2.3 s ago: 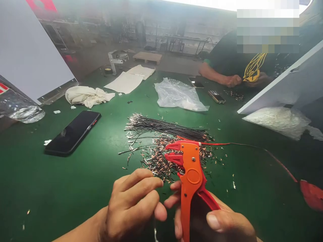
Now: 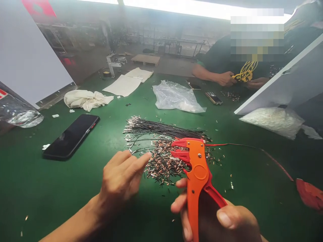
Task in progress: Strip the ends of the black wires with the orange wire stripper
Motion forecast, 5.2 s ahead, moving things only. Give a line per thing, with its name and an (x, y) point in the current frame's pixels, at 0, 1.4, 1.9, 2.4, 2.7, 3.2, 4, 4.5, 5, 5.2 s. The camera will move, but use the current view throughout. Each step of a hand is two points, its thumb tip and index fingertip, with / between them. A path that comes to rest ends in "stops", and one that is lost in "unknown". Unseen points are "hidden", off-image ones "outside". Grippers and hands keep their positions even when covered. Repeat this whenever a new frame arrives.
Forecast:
orange wire stripper: (198, 173) (199, 181) (192, 179) (193, 184) (189, 191) (184, 205) (183, 200) (188, 202) (190, 184) (187, 193)
black wire with metal terminal: hidden (152, 175) (155, 178) (125, 189) (128, 197) (141, 225) (141, 216) (132, 208) (146, 232) (146, 208)
left hand: (144, 163)/(152, 159) (168, 183)/(167, 184) (168, 183)/(169, 185) (139, 166)/(148, 166) (140, 170)/(148, 173) (150, 187)/(155, 190) (147, 185)/(155, 187) (147, 186)/(154, 188) (151, 193)/(155, 202) (153, 186)/(160, 191)
right hand: (222, 221)/(181, 186) (217, 234)/(175, 189) (213, 226)/(173, 195) outside/(173, 197) outside/(172, 200) outside/(168, 223) outside/(153, 209) outside/(157, 211) outside/(174, 209) outside/(171, 215)

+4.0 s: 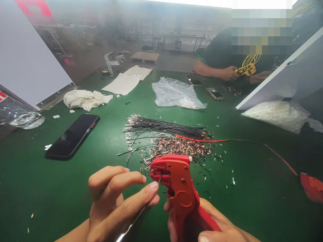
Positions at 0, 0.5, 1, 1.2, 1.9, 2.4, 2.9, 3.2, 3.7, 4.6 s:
orange wire stripper: (183, 196) (188, 198) (190, 181) (187, 189) (181, 196) (185, 194) (188, 196) (191, 194) (186, 198) (191, 187)
black wire with metal terminal: (140, 212) (131, 205) (145, 228) (145, 204) (160, 240) (171, 221) (175, 215) (175, 215) (169, 234) (168, 221)
left hand: (147, 182)/(154, 184) (146, 183)/(153, 185) (150, 190)/(154, 198) (152, 183)/(159, 188) (170, 217)/(169, 211) (162, 217)/(164, 217) (166, 217)/(167, 218) (169, 216)/(168, 216) (164, 208)/(170, 212) (164, 209)/(167, 211)
right hand: outside/(153, 205) (196, 241)/(157, 207) (211, 237)/(174, 205) outside/(171, 211) outside/(174, 232) (196, 230)/(179, 233) (196, 233)/(173, 225) (189, 226)/(181, 234) (185, 230)/(185, 234) (189, 208)/(189, 228)

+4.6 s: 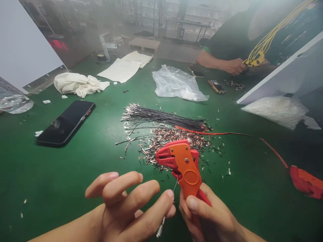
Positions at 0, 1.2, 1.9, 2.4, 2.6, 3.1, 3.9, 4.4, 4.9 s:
orange wire stripper: (190, 176) (191, 155) (187, 147) (185, 148) (184, 149) (184, 148) (203, 154) (223, 146) (224, 146)
left hand: (163, 197)/(166, 199) (149, 150)/(151, 156) (153, 155)/(154, 163) (159, 165)/(157, 174) (158, 167)/(154, 177) (151, 162)/(152, 172) (157, 153)/(158, 159) (158, 143)/(158, 147) (152, 138)/(151, 143)
right hand: (187, 196)/(186, 214) (198, 175)/(180, 181) (192, 163)/(177, 169) (191, 166)/(178, 169) (189, 163)/(178, 167) (189, 170)/(174, 171) (205, 192)/(183, 178) (214, 175)/(196, 161) (214, 174)/(198, 160)

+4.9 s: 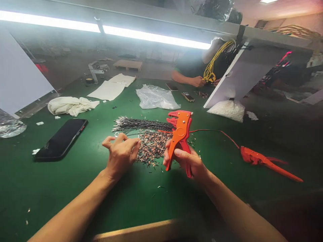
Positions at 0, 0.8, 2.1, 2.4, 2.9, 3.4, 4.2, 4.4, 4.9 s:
orange wire stripper: (180, 134) (174, 136) (173, 140) (175, 142) (168, 145) (175, 140) (171, 152) (171, 152) (174, 149)
black wire with metal terminal: hidden hidden hidden hidden hidden (131, 138) (126, 133) (132, 136) (132, 138)
left hand: (139, 140)/(139, 144) (145, 143)/(145, 147) (154, 155)/(161, 154) (150, 144)/(154, 158) (155, 151)/(155, 151) (137, 140)/(137, 137) (131, 134)/(130, 135) (134, 136)/(132, 136) (134, 138)/(134, 136)
right hand: (175, 150)/(168, 146) (171, 154)/(164, 150) (168, 157)/(160, 146) (170, 160)/(162, 145) (168, 164)/(156, 151) (180, 158)/(161, 149) (177, 175)/(158, 164) (177, 176)/(158, 165) (178, 172)/(158, 161)

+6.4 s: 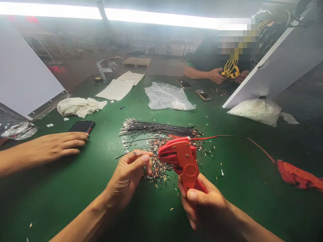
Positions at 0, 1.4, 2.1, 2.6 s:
left hand: (150, 155)/(152, 156) (148, 160)/(152, 159) (151, 161)/(155, 162) (153, 165)/(158, 167)
right hand: (187, 193)/(186, 198) (193, 199)/(175, 202) (193, 194)/(175, 197) (199, 184)/(178, 189)

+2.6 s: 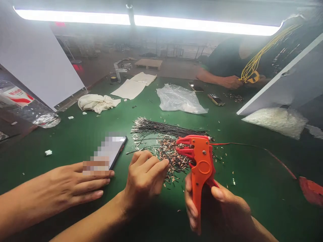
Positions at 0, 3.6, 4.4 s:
orange wire stripper: (203, 167) (164, 161) (164, 161)
right hand: (213, 188)/(190, 189) (98, 161)/(90, 170) (93, 142)/(84, 147)

